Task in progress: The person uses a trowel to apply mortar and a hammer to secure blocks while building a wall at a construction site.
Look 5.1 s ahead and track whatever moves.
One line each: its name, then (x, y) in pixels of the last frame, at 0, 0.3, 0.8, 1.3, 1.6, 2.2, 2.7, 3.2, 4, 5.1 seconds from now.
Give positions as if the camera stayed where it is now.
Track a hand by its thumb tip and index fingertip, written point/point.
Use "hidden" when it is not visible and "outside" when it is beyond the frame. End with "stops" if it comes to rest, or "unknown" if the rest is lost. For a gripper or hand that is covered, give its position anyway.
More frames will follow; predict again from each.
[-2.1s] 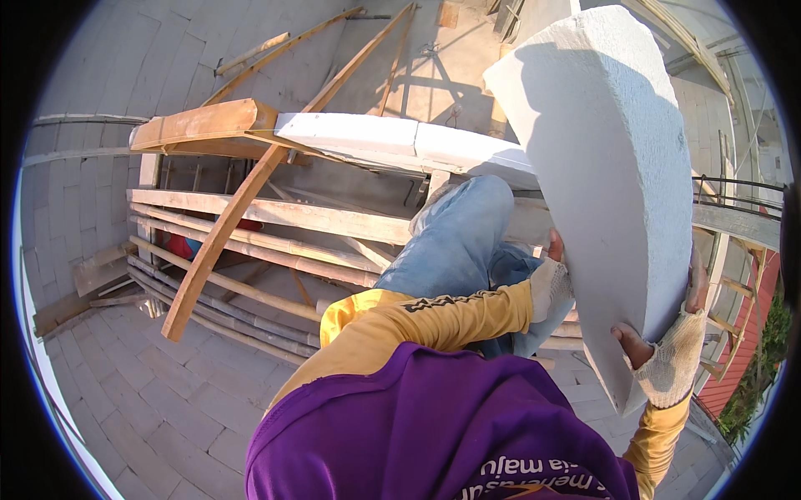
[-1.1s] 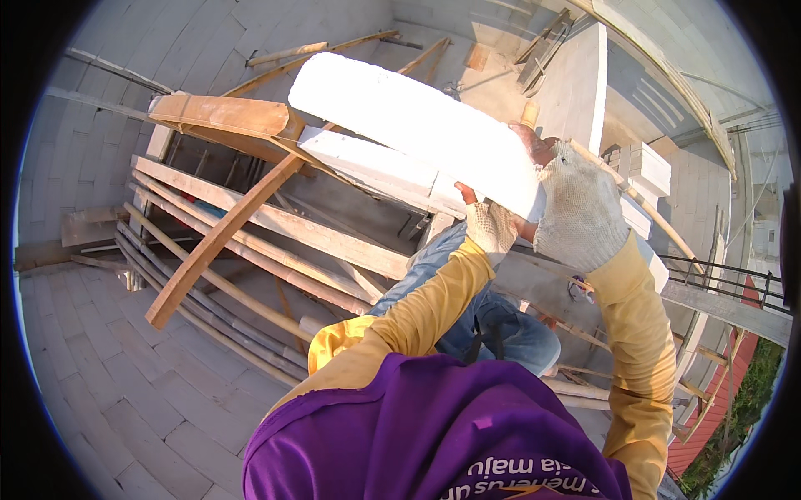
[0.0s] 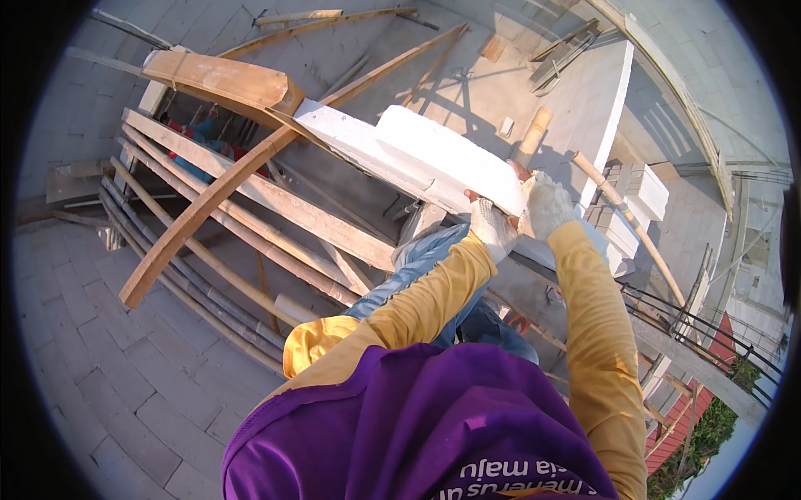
white concrete block: (451, 157) (447, 162) (450, 166) (449, 167) (449, 166) (472, 185) (473, 186) (473, 188) (486, 195) (564, 248)
left hand: (469, 184)/(512, 177) (463, 194)/(507, 185) (465, 197)/(509, 187) (474, 195)/(510, 189) (473, 188)/(499, 206) (406, 126)/(371, 103) (411, 141)/(372, 119) (412, 140)/(373, 121) (407, 138)/(372, 124) (634, 244)/(628, 242)
right hand: (519, 220)/(518, 162) (514, 225)/(510, 169) (515, 225)/(513, 172) (514, 226)/(509, 169) (515, 224)/(512, 169) (553, 256)/(564, 223) (564, 255)/(562, 219) (567, 255)/(562, 224) (567, 259)/(583, 227) (493, 349)/(501, 342)

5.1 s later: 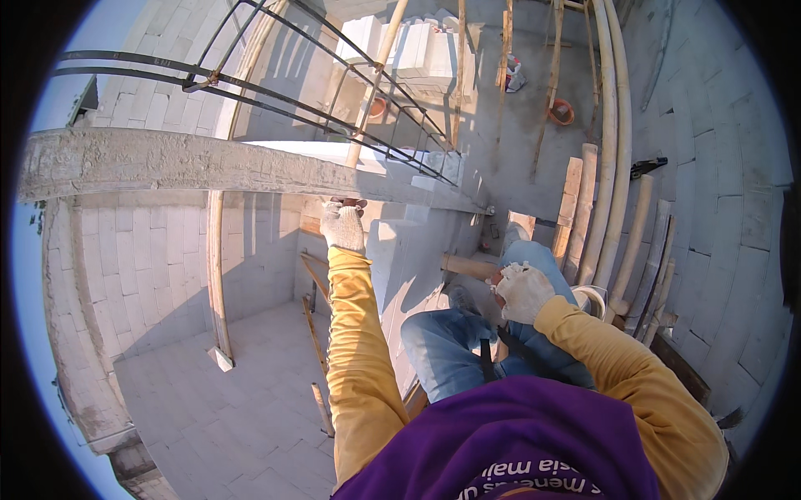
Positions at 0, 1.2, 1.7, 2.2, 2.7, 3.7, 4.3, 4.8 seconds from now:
left hand: (341, 197)/(346, 194) (393, 96)/(392, 96) (382, 102)/(382, 101) (385, 108)/(388, 107) (391, 105)/(384, 100) (391, 101)/(393, 98) (316, 141)/(325, 138) (308, 255)/(315, 242)
right hand: (509, 305)/(503, 292) (507, 310)/(503, 298) (507, 308)/(502, 296) (505, 307)/(504, 296) (506, 309)/(499, 298) (507, 314)/(502, 304) (508, 311)/(507, 301) (499, 292)/(501, 281)

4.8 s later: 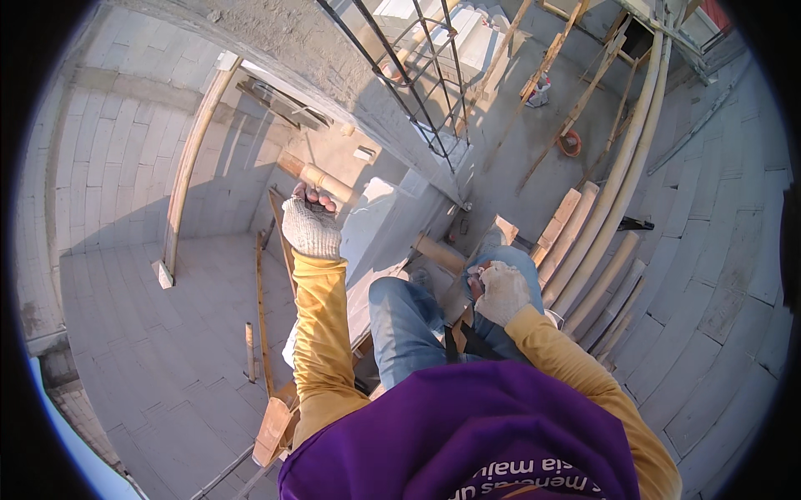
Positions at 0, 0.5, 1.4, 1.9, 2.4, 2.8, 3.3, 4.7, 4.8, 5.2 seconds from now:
white concrete block: (360, 231) (360, 231) (360, 231) (360, 231) (360, 231) (360, 231) (360, 231) (359, 266) stops
thin white string line: hidden (477, 217) (430, 196) (399, 182) (451, 234) (558, 216) (560, 178) (524, 136) stops
left hand: (295, 191)/(306, 180) (438, 246)/(443, 240) (367, 114)/(378, 107) (325, 200)/(341, 196) (502, 275)/(496, 257) (547, 246)/(538, 232) (547, 203)/(543, 180) (372, 254)/(350, 221) stops
right hand: (474, 288)/(478, 277) (487, 184)/(476, 185) (422, 90)/(417, 81) (450, 162)/(453, 170) (469, 244)/(469, 247) (574, 148)/(561, 145) (585, 189)/(596, 163) (596, 137)/(607, 137) stops

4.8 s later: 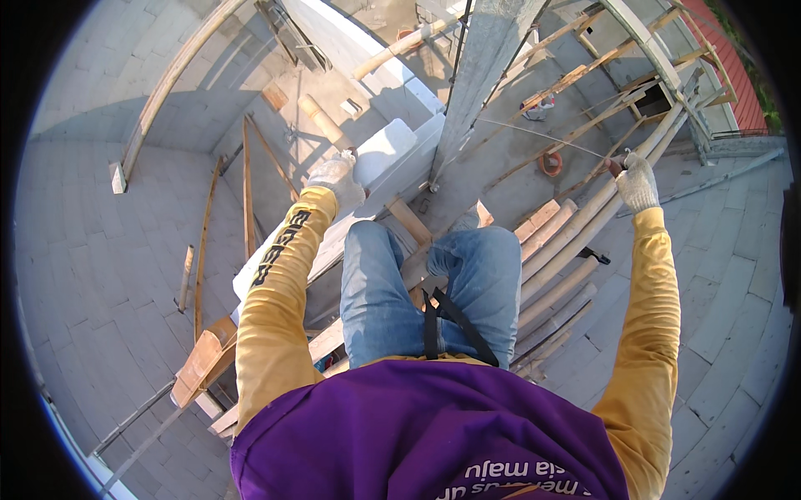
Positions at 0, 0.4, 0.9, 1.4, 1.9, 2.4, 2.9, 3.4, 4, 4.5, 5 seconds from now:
white concrete block: (328, 209) (328, 206) (326, 204) (333, 197) (341, 192) (340, 193) (331, 190) (323, 192) (330, 186) stops
thin white string line: (544, 135) (541, 136) (540, 137) (543, 139) (545, 141) (543, 136) (552, 112) (501, 112) (502, 127) stops
left hand: (364, 195)/(348, 158) (363, 194)/(349, 159) (363, 192)/(351, 154) (371, 183)/(359, 151) (381, 174)/(371, 135) (385, 175)/(374, 144) (393, 159)/(376, 133) (388, 171)/(373, 141) (392, 176)/(369, 144) stops
right hand: (608, 162)/(616, 165) (605, 162)/(613, 166) (605, 162)/(615, 167) (604, 165)/(615, 170) (604, 164)/(613, 169) (604, 155)/(613, 161) (607, 111)/(611, 111) (592, 83)/(599, 86) (584, 81)/(588, 85) (578, 80)/(586, 83) (606, 99)/(612, 104)

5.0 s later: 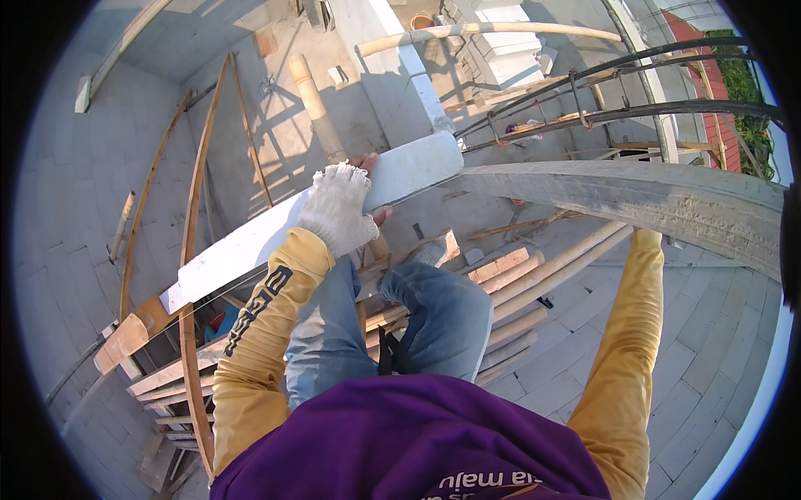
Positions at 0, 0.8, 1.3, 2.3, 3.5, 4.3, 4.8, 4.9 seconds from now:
thin white string line: (513, 162) (536, 208) (527, 227) (514, 236) (557, 201) (577, 159) (583, 151) (578, 148)
left hand: (382, 211)/(365, 159) (376, 256)/(364, 226) (379, 210)/(385, 205) (456, 160)/(459, 155) (460, 168)/(457, 158) (459, 159)/(462, 164) (458, 165)/(459, 171) (452, 167)/(454, 172)
right hand: (626, 183)/(628, 188) (582, 258)/(585, 261) (556, 281)/(557, 282) (532, 315)/(535, 320) (601, 235)/(599, 237) (627, 163)/(629, 168) (622, 151)/(623, 154) (615, 143)/(616, 146)

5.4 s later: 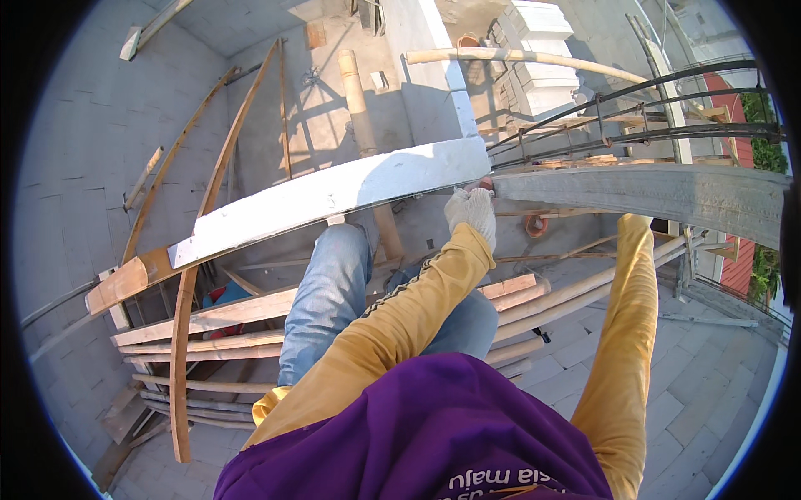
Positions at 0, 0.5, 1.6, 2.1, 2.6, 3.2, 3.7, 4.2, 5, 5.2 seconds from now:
thin white string line: (432, 194) (408, 215) (403, 215) (530, 248) (470, 257) (428, 180) hidden hidden (594, 96) (577, 86)
left hand: (484, 178)/(486, 182) (488, 183)/(492, 192) (492, 188)/(492, 192) (481, 186)/(485, 181) (478, 178)/(492, 175) (441, 159)/(465, 153) (421, 57)/(437, 55) (500, 19)/(507, 23) (595, 83)/(588, 87) (595, 94)/(586, 95)
right hand: (627, 179)/(632, 177) (631, 177)/(632, 181) (630, 232)/(635, 242) (549, 352)/(553, 362) (433, 358)/(436, 343) (411, 112)/(420, 105) (444, 37)/(451, 26) (444, 239)/(452, 201) (603, 107)/(594, 103) (597, 113)/(596, 101)

